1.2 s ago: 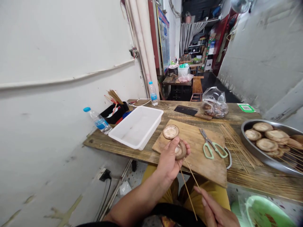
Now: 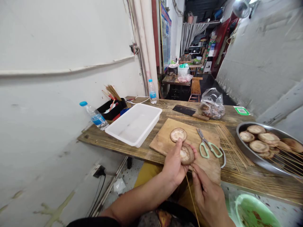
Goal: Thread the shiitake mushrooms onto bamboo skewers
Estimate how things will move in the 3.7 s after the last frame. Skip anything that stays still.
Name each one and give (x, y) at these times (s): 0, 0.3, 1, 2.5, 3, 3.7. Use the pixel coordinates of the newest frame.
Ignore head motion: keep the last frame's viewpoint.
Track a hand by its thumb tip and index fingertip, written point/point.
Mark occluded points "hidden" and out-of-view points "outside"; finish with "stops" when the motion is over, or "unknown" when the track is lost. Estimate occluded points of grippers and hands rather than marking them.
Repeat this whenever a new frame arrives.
shiitake mushroom cap: (187, 154) (186, 156) (184, 156) (184, 157) (177, 161) (177, 159)
shiitake mushroom cap: (178, 134) (178, 134) (178, 134) (178, 134) (170, 145) (171, 142)
bamboo skewer: (192, 197) (190, 198) (189, 199) (189, 176) (184, 175) (186, 176)
bamboo skewer: (193, 168) (193, 170) (194, 173) (193, 169) (189, 171) (190, 174)
left hand: (181, 138)/(188, 145) (181, 140)/(188, 146) (180, 140)/(185, 144) (177, 141)/(185, 145) (171, 136)/(172, 134) (165, 132)/(174, 134)
right hand: (195, 177)/(191, 163) (195, 181)/(190, 166) (195, 183)/(190, 169) (195, 173)/(190, 166) (188, 183)/(183, 175) (193, 194)/(188, 182)

